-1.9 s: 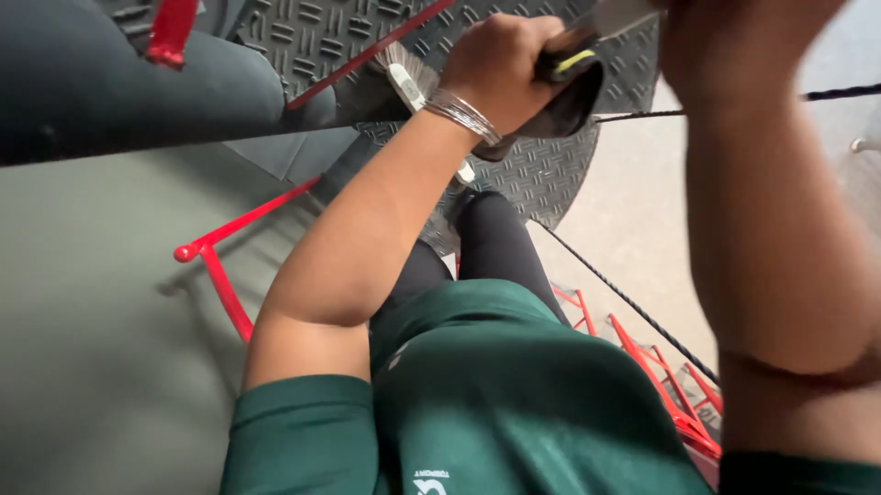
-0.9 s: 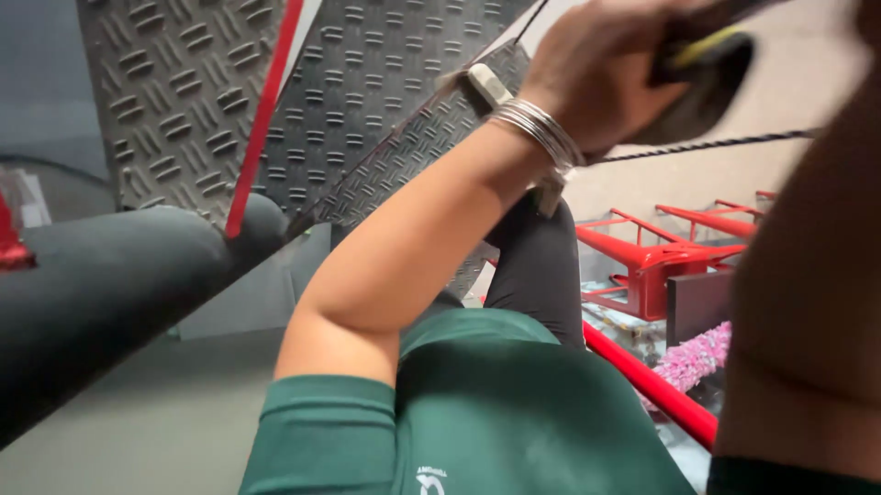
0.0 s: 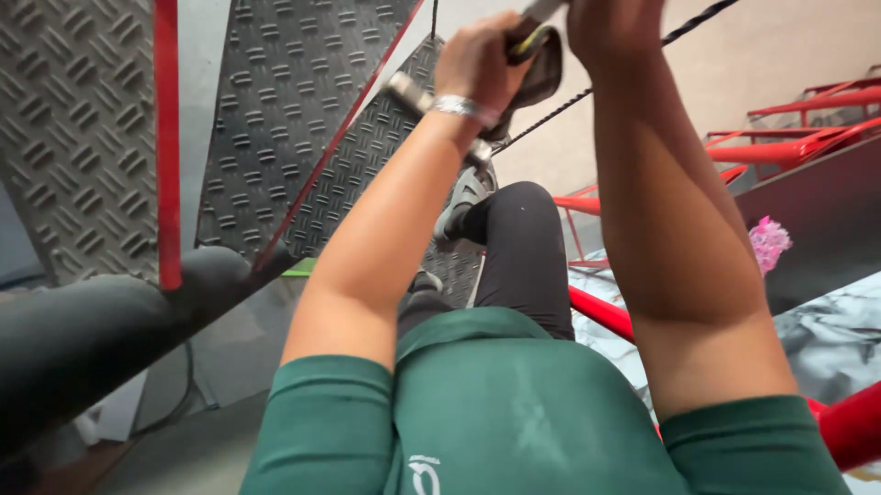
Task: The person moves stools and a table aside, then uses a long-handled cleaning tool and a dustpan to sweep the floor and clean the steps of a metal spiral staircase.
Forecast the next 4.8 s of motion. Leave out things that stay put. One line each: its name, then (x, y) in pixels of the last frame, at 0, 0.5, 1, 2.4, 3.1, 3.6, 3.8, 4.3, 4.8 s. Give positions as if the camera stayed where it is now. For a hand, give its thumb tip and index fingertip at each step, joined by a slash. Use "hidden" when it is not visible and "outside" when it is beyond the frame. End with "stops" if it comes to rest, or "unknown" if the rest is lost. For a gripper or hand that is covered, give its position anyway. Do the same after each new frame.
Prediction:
long-handled broom with metal pole: (530, 25) (506, 157) (427, 209) (339, 189) (386, 173) (416, 164) (425, 149) (439, 114) (411, 112)
left hand: (532, 50)/(518, 43) (496, 165)/(481, 159) (432, 193)/(420, 192) (347, 169)/(343, 169) (392, 157)/(390, 157) (418, 163)/(413, 164) (434, 152)/(427, 150) (448, 119)/(441, 123) (450, 146)/(433, 127)

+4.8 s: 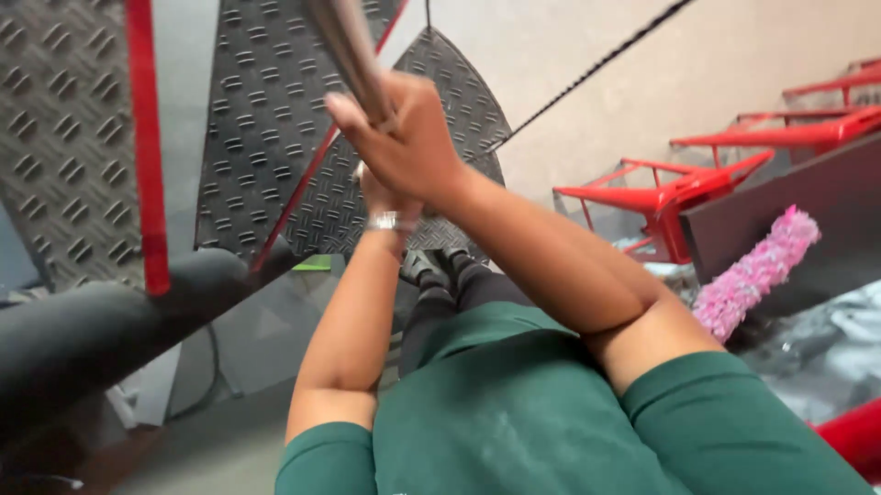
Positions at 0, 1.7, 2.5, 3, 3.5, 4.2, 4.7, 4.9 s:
long-handled broom with metal pole: (379, 113) (430, 143) (432, 190) (468, 246) (432, 219) (475, 223) (508, 217) (490, 224)
left hand: (429, 144)/(413, 125) (448, 147)/(443, 143) (454, 182)/(450, 174) (495, 230)/(494, 226) (463, 201)/(465, 199) (474, 222)/(477, 214) (498, 217)/(500, 208) (472, 229)/(468, 224)

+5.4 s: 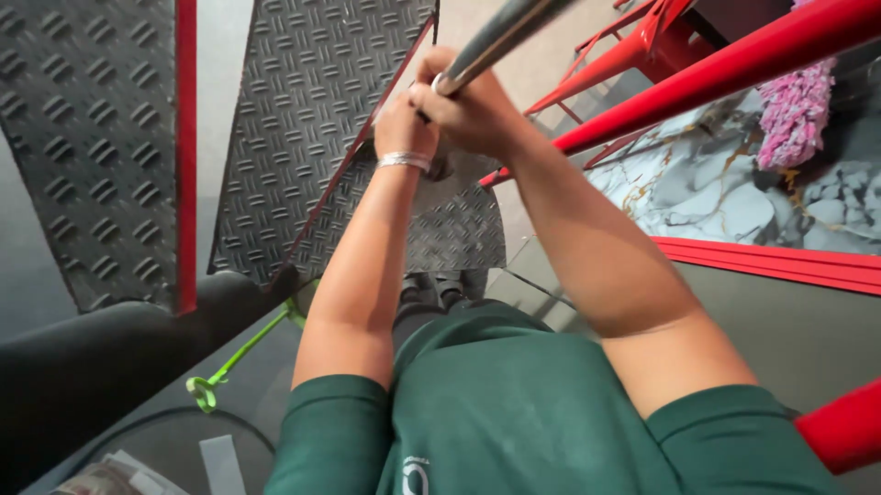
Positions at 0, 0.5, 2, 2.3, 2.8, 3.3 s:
long-handled broom with metal pole: (445, 85) (399, 126) (338, 211) (340, 155) (394, 172) (449, 141)
left hand: (434, 108)/(426, 99) (406, 135)/(394, 127) (355, 224)/(344, 220) (368, 184)/(362, 178) (408, 209)/(402, 205) (445, 178)/(440, 175)
right hand: (415, 88)/(421, 90) (378, 106)/(384, 108) (307, 236)/(314, 234) (309, 191)/(317, 184) (361, 188)/(370, 189) (426, 145)/(432, 151)

